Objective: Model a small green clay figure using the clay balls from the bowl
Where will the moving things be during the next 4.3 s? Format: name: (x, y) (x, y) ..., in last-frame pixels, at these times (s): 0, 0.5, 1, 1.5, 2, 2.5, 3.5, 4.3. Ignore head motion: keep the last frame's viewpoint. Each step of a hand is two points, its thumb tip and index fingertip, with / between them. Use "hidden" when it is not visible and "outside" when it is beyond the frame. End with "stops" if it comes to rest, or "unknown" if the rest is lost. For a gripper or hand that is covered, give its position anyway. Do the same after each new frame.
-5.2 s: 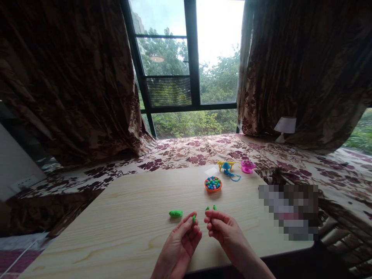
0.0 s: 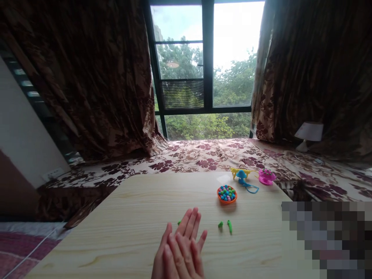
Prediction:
small green clay lump: hidden (213, 249) (223, 245) (228, 204) (229, 189) hidden hidden hidden
left hand: (171, 228)/(186, 212) (205, 226)/(213, 220) (225, 239)/(224, 214) (221, 202)/(221, 200) (221, 181)/(220, 182) (221, 182)/(219, 182) (214, 223)/(218, 221) (222, 230)/(224, 230)
right hand: (166, 260)/(166, 231) (210, 214)/(204, 223) (234, 239)/(224, 243) (235, 202)/(229, 201) (234, 194)/(227, 189) (237, 192)/(229, 190) (229, 194)/(227, 196) (232, 230)/(229, 232)

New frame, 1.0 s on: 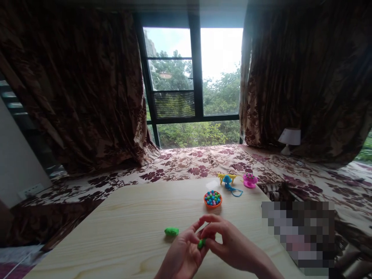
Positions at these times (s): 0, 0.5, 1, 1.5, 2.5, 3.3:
small green clay lump: (201, 244) (209, 208) (214, 195) hidden hidden hidden
left hand: (204, 239)/(205, 217) (203, 206)/(204, 205) (207, 188)/(206, 188) (207, 188)/(206, 188) (197, 227)/(201, 225) (205, 233)/(207, 234)
right hand: (210, 238)/(201, 241) (214, 205)/(210, 205) (218, 198)/(211, 195) (220, 197)/(213, 195) (213, 199)/(211, 201) (214, 233)/(212, 235)

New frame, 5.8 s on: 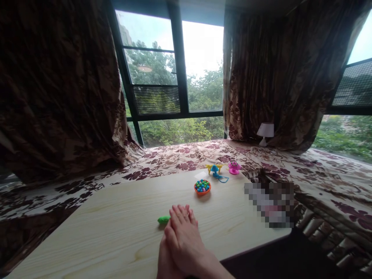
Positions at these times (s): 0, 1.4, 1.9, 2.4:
left hand: (173, 221)/(185, 207) (168, 223)/(180, 205) (167, 221)/(180, 202) (151, 236)/(165, 212)
right hand: (170, 234)/(171, 212) (173, 231)/(172, 211) (162, 252)/(161, 224) (154, 251)/(159, 217)

